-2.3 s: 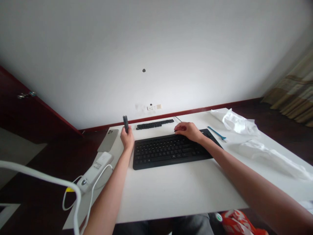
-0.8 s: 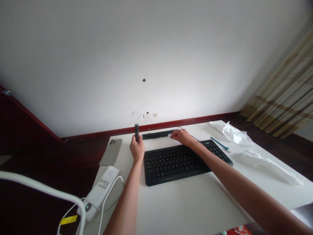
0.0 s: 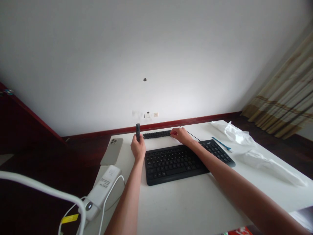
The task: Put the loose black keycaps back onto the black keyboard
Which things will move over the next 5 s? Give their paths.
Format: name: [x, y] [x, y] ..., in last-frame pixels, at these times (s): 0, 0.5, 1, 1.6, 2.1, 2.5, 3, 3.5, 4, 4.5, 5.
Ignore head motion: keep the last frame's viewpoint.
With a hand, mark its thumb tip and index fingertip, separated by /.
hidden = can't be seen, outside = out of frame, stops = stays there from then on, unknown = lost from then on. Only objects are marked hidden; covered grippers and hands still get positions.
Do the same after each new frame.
dark gray keycap puller tool: [138, 133] [138, 132] [167, 135] [202, 130] [200, 131] stops
left hand: [141, 135]/[142, 136] [140, 135]/[141, 136] [163, 142]/[163, 135] [179, 151]/[179, 144] [181, 154]/[180, 155] stops
right hand: [173, 135]/[171, 135] [185, 138]/[185, 139] [183, 147]/[179, 141] [199, 126]/[196, 132] [196, 127]/[195, 134] [196, 128]/[194, 134] stops

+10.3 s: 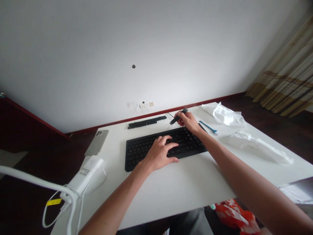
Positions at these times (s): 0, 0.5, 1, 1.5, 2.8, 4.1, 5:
dark gray keycap puller tool: [179, 117] [180, 120] [179, 120] [178, 122] [175, 124] [168, 130] [173, 126]
right hand: [177, 112]/[176, 119] [177, 118]/[179, 124] [176, 120]/[180, 124] [175, 122]/[176, 127] [169, 134]/[172, 139] [165, 134]/[173, 137] [170, 134]/[176, 139]

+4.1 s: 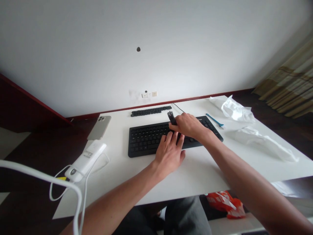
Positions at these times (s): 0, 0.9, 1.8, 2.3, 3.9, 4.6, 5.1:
dark gray keycap puller tool: [173, 120] [180, 116] [186, 113] [188, 113] [140, 113] [128, 113] [120, 114]
small black keycap: hidden hidden hidden hidden hidden [175, 130] [174, 123]
left hand: [185, 150]/[183, 135] [185, 150]/[184, 134] [185, 150]/[184, 135] [185, 150]/[184, 135] [143, 114]/[141, 111] unknown
right hand: [170, 124]/[178, 128] [176, 124]/[181, 129] [177, 123]/[179, 127] [178, 122]/[179, 126] [177, 130]/[175, 123] [176, 132]/[175, 130] [174, 123]/[176, 125]

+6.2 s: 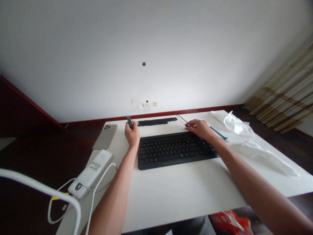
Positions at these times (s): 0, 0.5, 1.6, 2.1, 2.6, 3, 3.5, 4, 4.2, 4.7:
dark gray keycap puller tool: [130, 123] [130, 123] [131, 122] [131, 122] [132, 121] [168, 130] [185, 125] [181, 126] stops
small black keycap: [186, 126] [173, 125] [171, 123] [170, 122] [170, 122] hidden hidden hidden hidden hidden
left hand: [134, 122]/[135, 123] [134, 122]/[135, 124] [135, 124]/[136, 123] [135, 124]/[136, 123] [136, 123]/[136, 121] [166, 134]/[163, 120] [176, 136]/[174, 134] [173, 134]/[171, 141] [173, 134]/[171, 141] [176, 135]/[177, 137]
right hand: [186, 127]/[185, 126] [173, 127]/[174, 126] [173, 125]/[171, 126] [172, 124]/[169, 125] [174, 122]/[171, 122] [177, 136]/[172, 133] [188, 119]/[183, 121] [182, 127]/[176, 125] [183, 125]/[177, 126] [183, 125]/[178, 129]

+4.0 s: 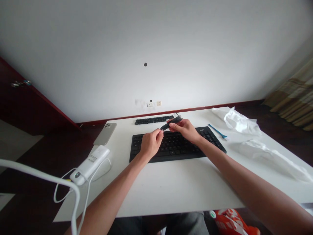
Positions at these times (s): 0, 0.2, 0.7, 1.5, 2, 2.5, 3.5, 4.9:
dark gray keycap puller tool: [171, 123] [172, 123] [172, 124] [188, 117] [189, 119] [188, 122] [189, 121] [187, 124]
left hand: [163, 131]/[162, 138] [163, 131]/[162, 138] [164, 132]/[167, 134] [192, 160]/[188, 141] [191, 160]/[189, 144] stops
right hand: [171, 124]/[167, 122] [172, 122]/[168, 123] [172, 122]/[169, 126] [186, 113]/[184, 117] [185, 115]/[187, 119] [182, 118]/[185, 123] [184, 121]/[184, 127] [182, 136]/[181, 135]

